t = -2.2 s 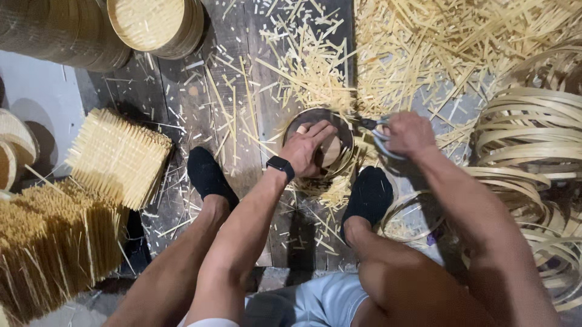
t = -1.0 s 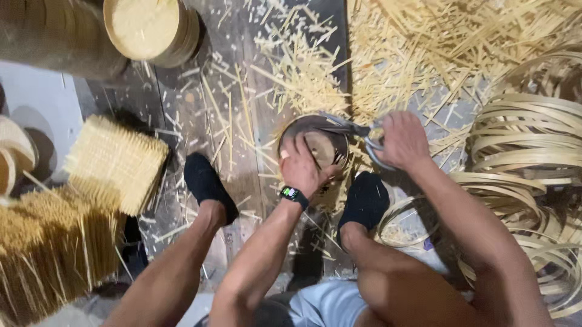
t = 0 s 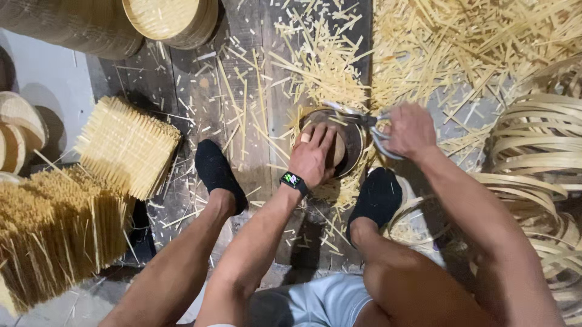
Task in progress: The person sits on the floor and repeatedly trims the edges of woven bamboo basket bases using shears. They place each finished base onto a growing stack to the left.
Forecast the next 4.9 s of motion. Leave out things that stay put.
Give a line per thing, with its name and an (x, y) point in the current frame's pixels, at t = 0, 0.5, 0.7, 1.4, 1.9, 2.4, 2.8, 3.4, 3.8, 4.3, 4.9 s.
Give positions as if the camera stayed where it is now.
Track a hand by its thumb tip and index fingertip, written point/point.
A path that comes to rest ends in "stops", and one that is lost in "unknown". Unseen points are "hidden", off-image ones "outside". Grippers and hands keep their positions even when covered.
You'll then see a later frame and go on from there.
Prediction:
large metal shears: (371, 122) (381, 120) (374, 120) (375, 123) (367, 122) (377, 122) (419, 98) (435, 103) stops
dark round mold with wooden knob: (329, 143) (328, 143) (330, 144) (325, 142) (324, 143) (323, 144) (330, 147) (335, 155) (338, 149) (339, 147) (336, 140)
round woven bamboo basket base: (328, 142) (329, 142) (331, 143) (326, 142) (325, 143) (324, 143) (330, 148) (337, 155) (340, 149) (340, 147) (336, 140)
left hand: (330, 170)/(331, 125) (339, 165)/(317, 123) (340, 166)/(320, 123) (339, 166)/(322, 122) (337, 166)/(325, 121) (329, 172)/(336, 127) (329, 147)/(318, 115) (328, 123)/(325, 114) (307, 129)/(302, 131) (307, 152)/(303, 155) (313, 161)/(315, 164)
right hand: (385, 135)/(396, 130) (392, 131)/(400, 123) (385, 129)/(404, 119) (385, 131)/(401, 120) (382, 133)/(394, 119) (388, 136)/(403, 129) (411, 116)/(427, 114) (362, 142)/(365, 144) (366, 154)/(370, 154) (372, 151)/(373, 154) (363, 150)/(376, 141)

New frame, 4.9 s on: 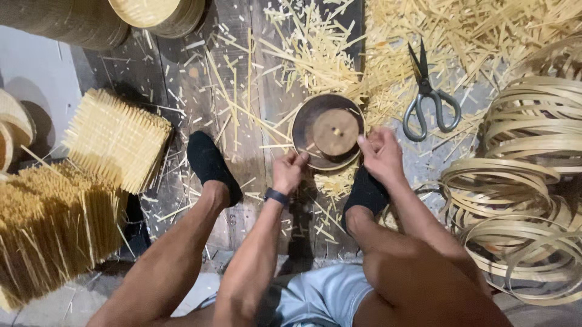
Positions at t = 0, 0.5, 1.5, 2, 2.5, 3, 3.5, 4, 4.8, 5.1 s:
dark round mold with wooden knob: (329, 132) (328, 137) (318, 123) (321, 127) (321, 127) hidden hidden hidden hidden hidden
round woven bamboo basket base: (328, 132) (321, 131) outside stops
woven bamboo mat: (117, 140) (117, 140) (117, 140) (106, 133) (93, 134) (297, 133) (306, 129) (314, 141) stops
thin bamboo hoop: hidden hidden hidden hidden hidden hidden hidden hidden (434, 269) (354, 252)
left hand: (306, 154)/(308, 157) (304, 121)/(306, 126) (290, 123)/(291, 126) (161, 149)/(147, 145) (145, 136)/(144, 140) (309, 173)/(312, 158) (277, 135)/(272, 131) (254, 125)/(235, 117) (384, 180)/(394, 156) (296, 122)/(323, 166)
right hand: (356, 141)/(369, 132) (328, 159)/(352, 130) (353, 124)/(344, 122) (363, 145)/(359, 147) (367, 145)/(362, 147) (349, 131)/(354, 129) (349, 133)/(354, 133) outside (471, 204)/(478, 200) (302, 212)/(303, 212)

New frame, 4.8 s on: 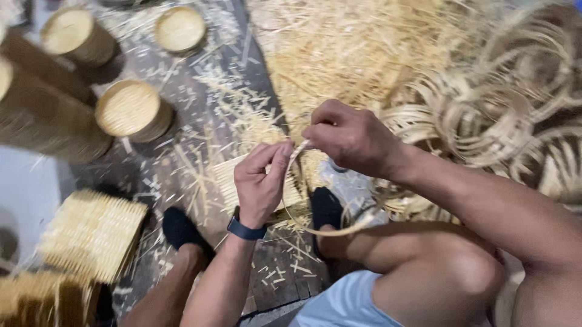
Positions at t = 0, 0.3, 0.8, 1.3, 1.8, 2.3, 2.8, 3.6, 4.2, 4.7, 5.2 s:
thin bamboo hoop: (327, 189) (291, 212) (250, 171) (252, 178) (265, 183) (264, 184) (265, 186) (271, 186) (267, 187) stops
left hand: (285, 152)/(287, 142) (236, 149)/(260, 174) (206, 166)/(217, 173) (211, 161)/(213, 177) (231, 189)/(229, 187) (235, 194)/(231, 191) (239, 198)/(233, 196) (251, 168)/(250, 164) (253, 166)/(252, 166) (246, 172)/(237, 173) (242, 195)/(241, 195)
right hand: (318, 141)/(317, 136) (249, 186)/(249, 183) (273, 131)/(268, 136) (271, 135)/(288, 149) (286, 168)/(288, 164) (287, 172)/(289, 167) (288, 174)/(289, 169) (259, 221)/(250, 196) (258, 162)/(255, 158) (241, 160)/(244, 166) (253, 158)/(251, 146)

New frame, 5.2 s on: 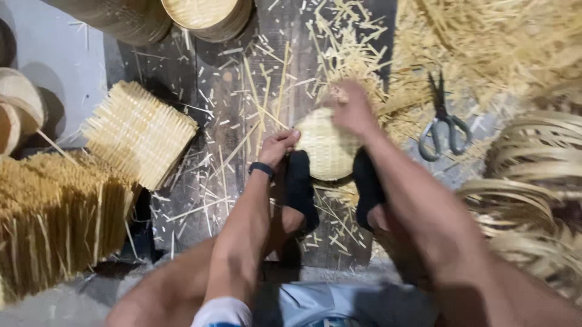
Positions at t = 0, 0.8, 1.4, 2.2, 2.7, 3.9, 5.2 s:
large metal shears: (442, 117) (442, 117) (442, 117) (424, 152) (383, 143) (383, 131) (379, 130)
woven bamboo mat: (327, 144) (333, 156) (338, 147) (336, 146) (335, 150) (340, 148) (333, 146)
left hand: (298, 138)/(297, 136) (300, 182)/(301, 175) (299, 147)/(296, 139) (344, 169)/(329, 125) (346, 168)/(331, 128) (345, 173)/(343, 126) (346, 173)/(337, 129)
right hand: (332, 104)/(333, 86) (323, 180)/(323, 137) (322, 166)/(320, 135) (413, 169)/(423, 167) (390, 152)/(399, 145) (393, 141)/(402, 134) (391, 135)/(401, 132)

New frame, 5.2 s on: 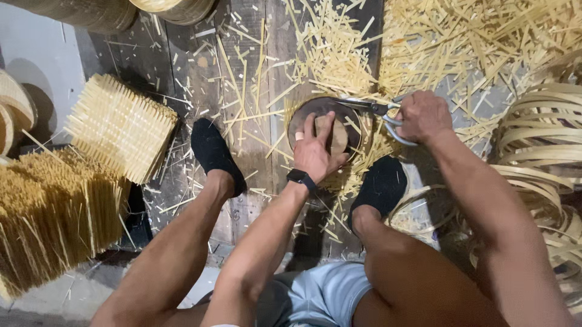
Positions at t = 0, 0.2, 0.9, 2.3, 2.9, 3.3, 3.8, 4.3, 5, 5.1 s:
large metal shears: (380, 110) (373, 111) (382, 111) (415, 100) (451, 91) stops
dark round mold with wooden knob: (326, 132) (327, 133) (325, 132) (329, 139) (334, 148) (335, 148) (336, 148) (336, 145) (337, 137) (336, 134)
woven bamboo mat: (326, 132) (327, 133) (326, 132) (331, 139) (334, 148) (335, 148) (336, 148) (336, 145) (337, 138) (336, 135)
left hand: (341, 159)/(330, 112) (338, 160)/(338, 114) (341, 157)/(327, 110) (326, 163)/(344, 125) (319, 122)/(312, 113) (320, 122)/(316, 112) (334, 110)/(332, 108) (308, 148)/(303, 153) (315, 161)/(318, 163) (317, 160)/(320, 164)
right hand: (396, 114)/(408, 110) (386, 118)/(406, 115) (391, 117)/(409, 109) (419, 107)/(425, 103) (366, 135)/(372, 134) (369, 131)/(373, 131) (367, 136)/(371, 134) (372, 149)/(376, 152) (364, 152)/(371, 158) (362, 152)/(368, 158)

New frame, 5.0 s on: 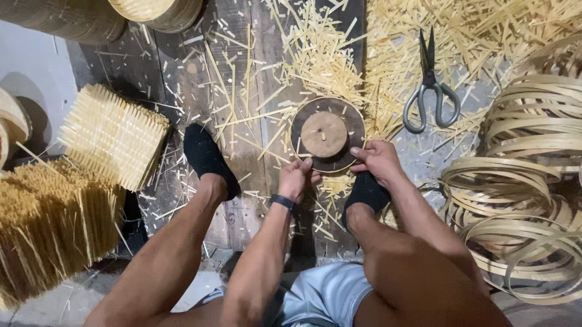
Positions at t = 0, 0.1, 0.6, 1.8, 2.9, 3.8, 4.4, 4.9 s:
dark round mold with wooden knob: (326, 134) (326, 132) (336, 125) (357, 129) (316, 116) hidden hidden hidden
woven bamboo mat: (326, 134) (326, 132) (326, 121) hidden hidden hidden hidden hidden
woven bamboo mat: (115, 136) (115, 136) (115, 136) (115, 136) (92, 126) (309, 128) stops
left hand: (306, 158)/(310, 160) (309, 157)/(312, 161) (306, 144)/(301, 133) (317, 110)/(311, 112) (126, 130)/(127, 128) (276, 134)/(273, 131) (250, 123)/(240, 115) (306, 130)/(298, 110)
right hand: (353, 147)/(360, 153) (351, 147)/(358, 153) (329, 143)/(357, 114) (377, 130)/(362, 122) (362, 134)/(356, 137) (348, 127)/(353, 123) outside outside

